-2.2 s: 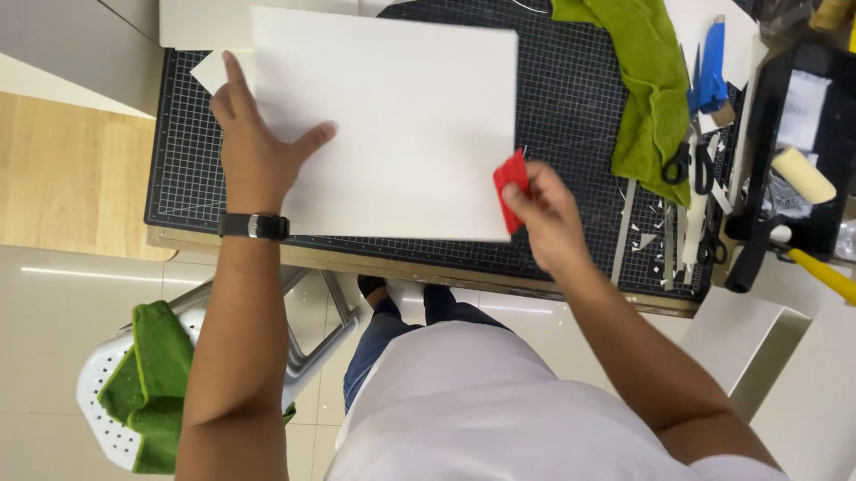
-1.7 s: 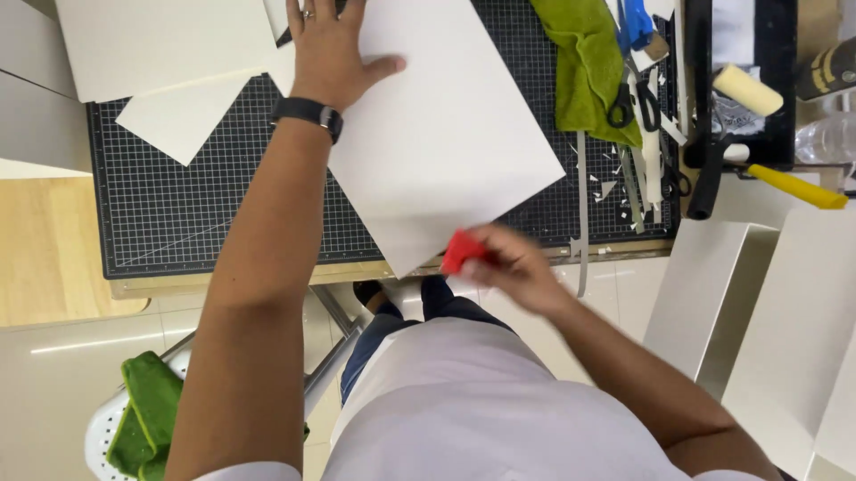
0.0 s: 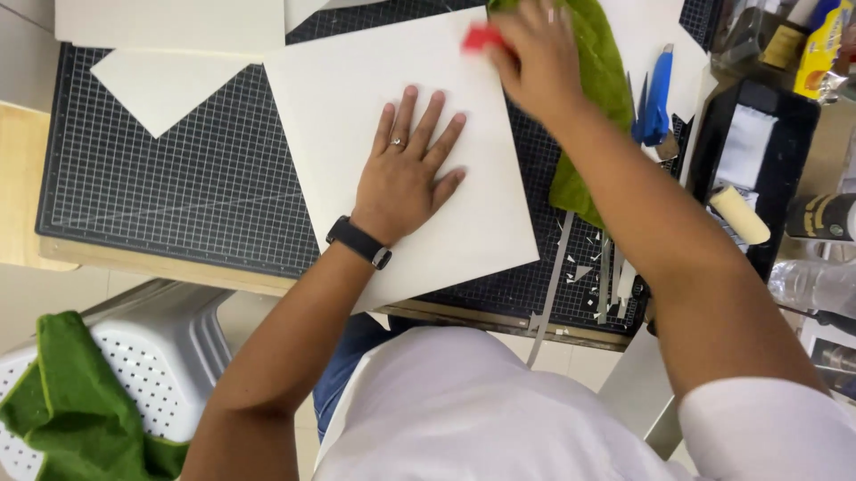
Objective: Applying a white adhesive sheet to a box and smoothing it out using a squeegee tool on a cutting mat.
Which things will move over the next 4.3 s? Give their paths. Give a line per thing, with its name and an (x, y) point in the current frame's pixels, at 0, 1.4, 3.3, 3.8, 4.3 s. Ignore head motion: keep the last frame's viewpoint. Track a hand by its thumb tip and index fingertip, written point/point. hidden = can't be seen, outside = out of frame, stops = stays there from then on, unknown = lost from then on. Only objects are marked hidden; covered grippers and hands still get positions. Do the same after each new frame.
white box: (401, 158) (386, 160) hidden (378, 151) (380, 148)
red squeegee: hidden (382, 150) (367, 161) (357, 175) (326, 140)
left hand: (466, 170)/(465, 113) (331, 96)/(310, 41) unknown

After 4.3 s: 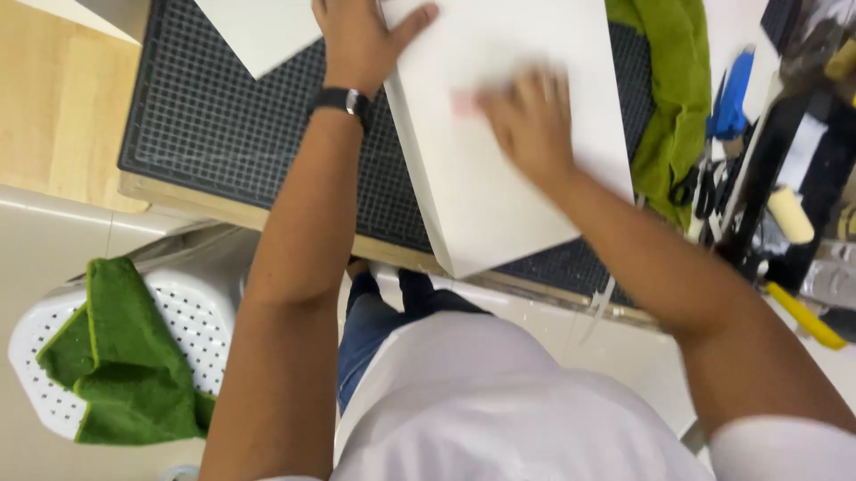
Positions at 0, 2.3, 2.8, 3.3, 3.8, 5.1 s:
white box: (506, 118) (502, 143) (519, 139) (499, 118) (493, 119) (473, 140)
red squeegee: (471, 102) (595, 237) (600, 204) (569, 141) (427, 187) (576, 58)
left hand: (436, 16)/outside (504, 108)/(505, 59) (509, 165)/(525, 116) (468, 153)/(483, 105) (438, 113)/(445, 63) (526, 112)/(519, 50)
right hand: (490, 116)/(489, 116) (580, 236)/(591, 222) (601, 218)/(613, 198) (575, 152)/(587, 160) (456, 196)/(429, 177) (579, 58)/(565, 59)

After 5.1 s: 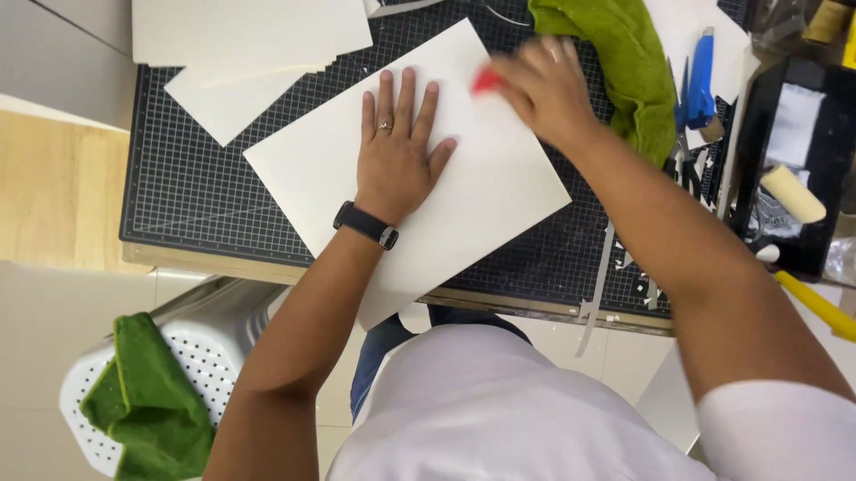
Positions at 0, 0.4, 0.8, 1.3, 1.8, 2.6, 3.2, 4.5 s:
red squeegee: (490, 81) (539, 188) (491, 74) (542, 157) (562, 183) (574, 202) hidden outside
left hand: (455, 139)/(435, 84) (456, 129)/(426, 72) (460, 126)/(428, 67) (462, 129)/(431, 69) (464, 128)/(433, 69) (461, 124)/(431, 65) (452, 93)/(410, 39) (453, 95)/(411, 38)
right hand: (490, 81)/(480, 84) (546, 188)/(535, 180) (491, 71)/(482, 77) (547, 151)/(533, 152) (564, 184)/(557, 174) (576, 196)/(568, 186) unknown

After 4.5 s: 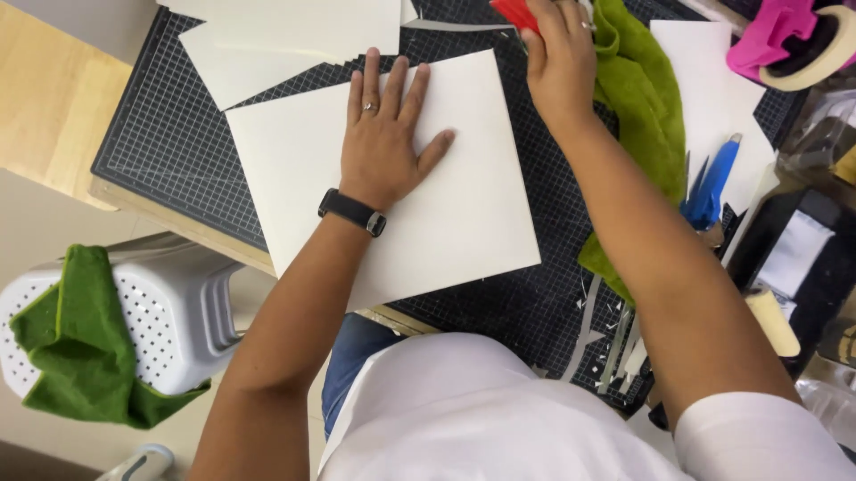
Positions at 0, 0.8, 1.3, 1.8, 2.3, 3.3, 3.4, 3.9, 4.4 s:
red squeegee: (515, 12) (494, 113) (523, 215) (511, 186) (425, 64) (406, 256) (401, 280) (403, 293) (448, 271)
left hand: (451, 130)/(424, 62) (450, 126)/(430, 62) (461, 174)/(456, 124) (432, 198)/(427, 142) (430, 266)/(433, 214) (334, 170)/(305, 120) (335, 173)/(306, 124) (335, 172)/(308, 124) (343, 177)/(334, 135)
right hand: (524, 22)/outside (529, 107)/(489, 107) (532, 212)/(519, 192) (512, 190)/(499, 166) (438, 75)/(420, 45) (414, 238)/(393, 235) (416, 275)/(395, 273) (431, 276)/(399, 280) (442, 284)/(453, 260)

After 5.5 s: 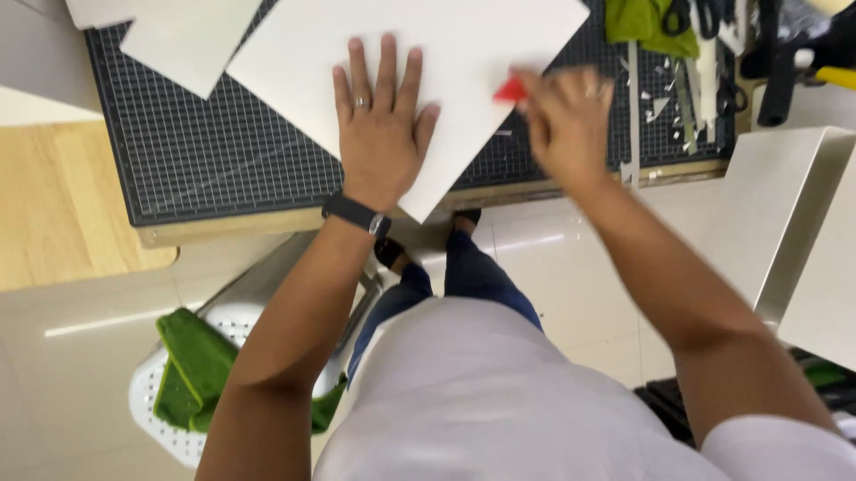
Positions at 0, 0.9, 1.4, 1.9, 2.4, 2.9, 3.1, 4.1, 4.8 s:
white box: (408, 47) (415, 42) (417, 39) (417, 47) (412, 60) (409, 65) (410, 65) (419, 31) (422, 7)
red squeegee: (512, 91) (509, 124) (505, 107) (502, 127) (521, 102) (440, 186) (540, 75) (475, 120) outside
left hand: (435, 101)/(416, 47) (446, 105)/(420, 44) (448, 101)/(423, 42) (445, 104)/(420, 44) (442, 104)/(416, 48) (444, 107)/(417, 50) (444, 107)/(416, 48) (432, 98)/(422, 45) (571, 33)/outside
right hand: (530, 106)/(508, 80) (529, 86)/(503, 112) (534, 103)/(507, 78) (522, 126)/(518, 79) (518, 122)/(530, 78) (480, 190)/(453, 156) (543, 84)/(561, 44) (503, 124)/(491, 106) outside

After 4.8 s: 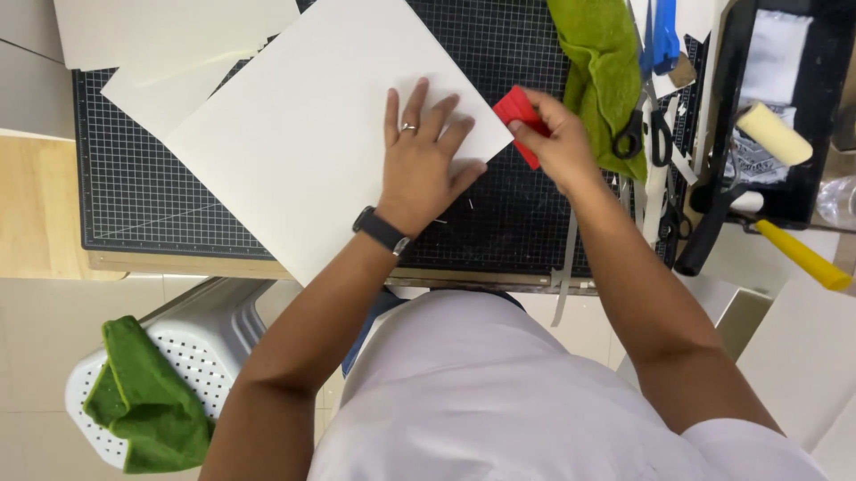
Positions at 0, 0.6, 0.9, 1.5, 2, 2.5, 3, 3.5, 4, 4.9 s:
white box: (340, 127) (333, 141) (322, 145) (314, 168) (302, 176) (312, 161) (337, 144) (337, 148) (347, 158) (322, 152)
red squeegee: (522, 123) (510, 142) (518, 135) (341, 286) (346, 269) (321, 275) (465, 109) (470, 132) (437, 21) (439, 238)
left hand: (483, 165)/(469, 126) (383, 216)/(375, 178) (338, 224)/(340, 197) (319, 242)/(312, 210) (316, 244)/(312, 212) (311, 244)/(293, 202) (265, 130)/(211, 97) (359, 33)/(329, 9) (389, 38)/(364, 5) (256, 39)/(214, 30)
right hand: (513, 126)/(516, 91) (502, 157)/(517, 120) (509, 146)/(530, 116) (362, 287)/(357, 257) (348, 289)/(350, 262) (353, 278)/(341, 266) (463, 121)/(468, 74) (469, 147)/(463, 101) (445, 28)/(428, 11) (440, 234)/(426, 230)

